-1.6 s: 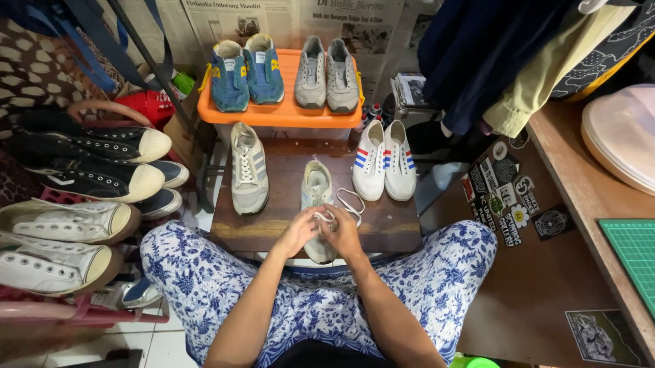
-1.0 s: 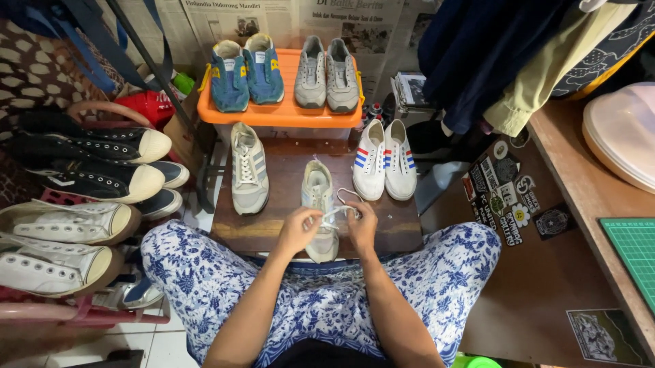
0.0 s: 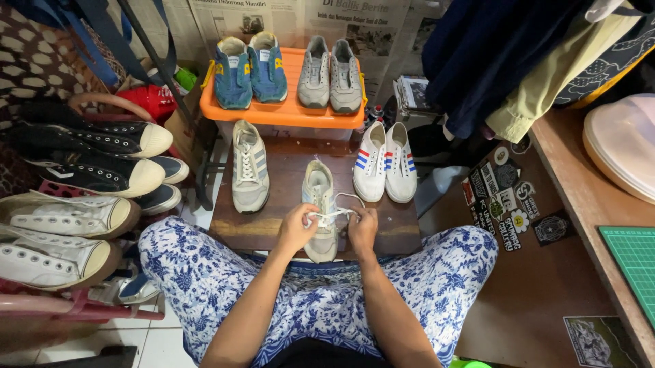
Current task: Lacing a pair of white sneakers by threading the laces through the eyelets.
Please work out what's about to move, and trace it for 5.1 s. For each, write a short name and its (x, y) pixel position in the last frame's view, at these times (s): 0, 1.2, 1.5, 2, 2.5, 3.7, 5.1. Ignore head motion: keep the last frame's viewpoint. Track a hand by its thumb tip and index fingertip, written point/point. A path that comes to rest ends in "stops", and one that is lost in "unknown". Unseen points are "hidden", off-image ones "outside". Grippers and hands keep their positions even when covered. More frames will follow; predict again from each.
white shoelace: (334, 214) (336, 212) (329, 210) (336, 212) (324, 206) (319, 205) (314, 223)
left hand: (316, 222)/(318, 211) (317, 210)/(314, 205) (304, 208)/(300, 200) (322, 215)/(317, 200) (295, 198)/(293, 188) (270, 193)/(271, 190) (283, 194)/(291, 197)
right hand: (353, 214)/(352, 208) (317, 223)/(320, 220) (328, 220)/(330, 220) (322, 220)/(325, 221) (335, 213)/(331, 219) (356, 207)/(350, 212) (331, 215)/(331, 220)

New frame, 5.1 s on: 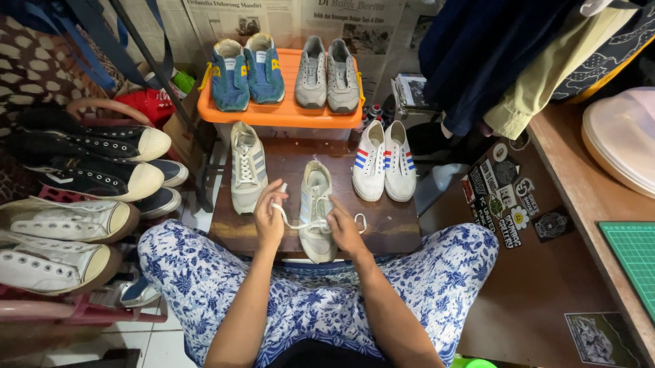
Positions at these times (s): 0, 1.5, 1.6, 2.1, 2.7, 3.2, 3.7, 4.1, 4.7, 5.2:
left hand: (279, 195)/(287, 198) (295, 199)/(299, 206) (294, 199)/(298, 204) (299, 214)/(303, 206) (320, 216)/(317, 218) (311, 213)/(312, 211) (298, 206)/(301, 202) (315, 221)/(320, 212) stops
right hand: (328, 215)/(328, 220) (342, 212)/(342, 210) (343, 213)/(343, 209) (332, 214)/(336, 207) (324, 217)/(327, 204) (321, 216)/(321, 211) (322, 219)/(323, 218) (322, 220)/(322, 218) (319, 219)/(322, 222) (317, 222)/(320, 221)

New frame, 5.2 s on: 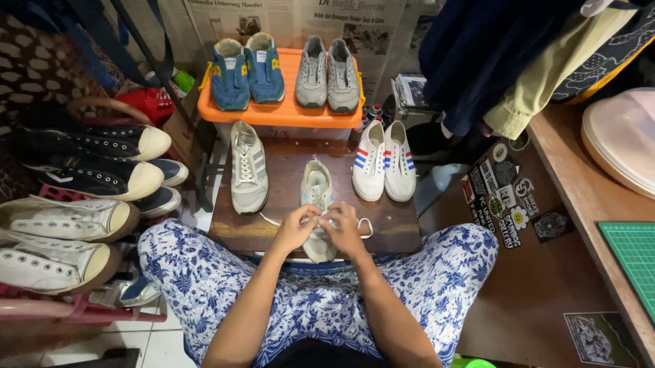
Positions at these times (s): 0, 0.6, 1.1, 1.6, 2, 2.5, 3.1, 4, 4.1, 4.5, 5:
left hand: (316, 220)/(322, 214) (314, 220)/(318, 214) (315, 220)/(321, 214) (309, 221)/(311, 214) (314, 219)/(315, 216) (309, 220)/(308, 217) (310, 223)/(310, 220) (312, 215)/(305, 213) stops

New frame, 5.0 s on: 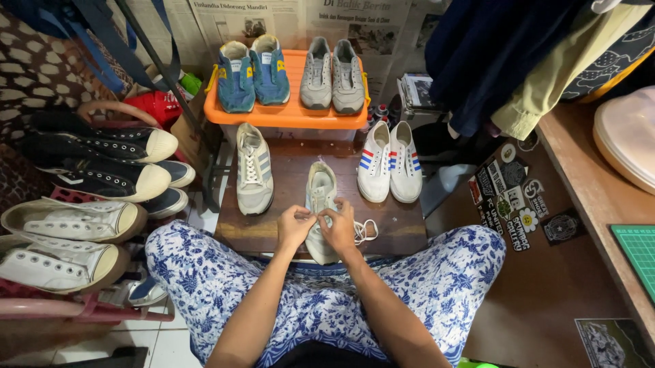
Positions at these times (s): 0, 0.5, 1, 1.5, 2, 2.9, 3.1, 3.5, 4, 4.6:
white shoelace: (320, 219) (329, 219) stops
left hand: (316, 217)/(309, 212) (318, 215)/(313, 213) (316, 220)/(315, 214) (317, 219)/(315, 214) (318, 219)/(316, 215) (318, 226)/(318, 222) (319, 227)/(316, 224) (318, 226)/(316, 222) stops
right hand: (319, 217)/(321, 216) (341, 210)/(340, 211) (353, 210)/(352, 206) (348, 213)/(347, 219) (350, 212)/(348, 210) (339, 227)/(336, 225) (339, 229)/(335, 226) (337, 226)/(334, 226) (353, 212)/(350, 217) (356, 208)/(357, 211)

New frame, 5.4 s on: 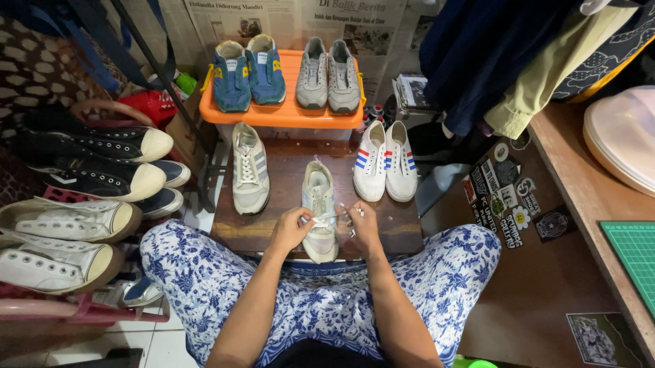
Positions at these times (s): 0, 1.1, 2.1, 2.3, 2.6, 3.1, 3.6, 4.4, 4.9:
right hand: (348, 207)/(352, 213) (333, 216)/(335, 215) (330, 223)/(330, 224) (331, 222)/(330, 223) (329, 220)/(330, 221) (333, 216)/(334, 213) (331, 215)/(329, 214) (327, 217)/(327, 216) (325, 218)/(325, 218)

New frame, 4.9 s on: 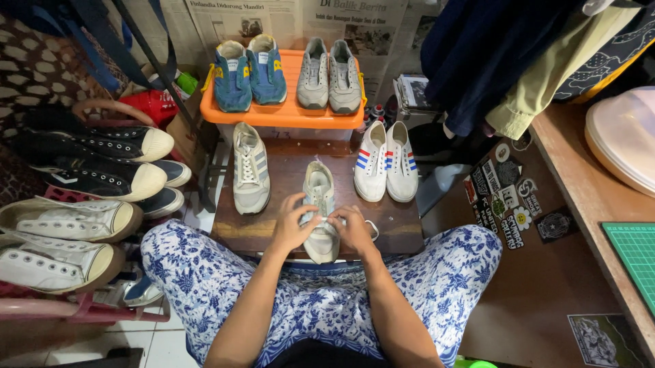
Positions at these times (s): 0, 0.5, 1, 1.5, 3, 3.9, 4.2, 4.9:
left hand: (320, 217)/(317, 211) (302, 215)/(300, 209) (300, 205)/(298, 209) (324, 221)/(322, 215) (308, 217)/(303, 202) (312, 220)/(308, 206) (315, 215)/(318, 213) (322, 219)/(323, 218)
right hand: (326, 218)/(326, 218) (330, 219)/(331, 218) (329, 218)/(329, 218) (326, 219)/(325, 218) (341, 209)/(337, 209) (344, 209)/(343, 210) (330, 217)/(330, 215) (327, 220)/(331, 218)

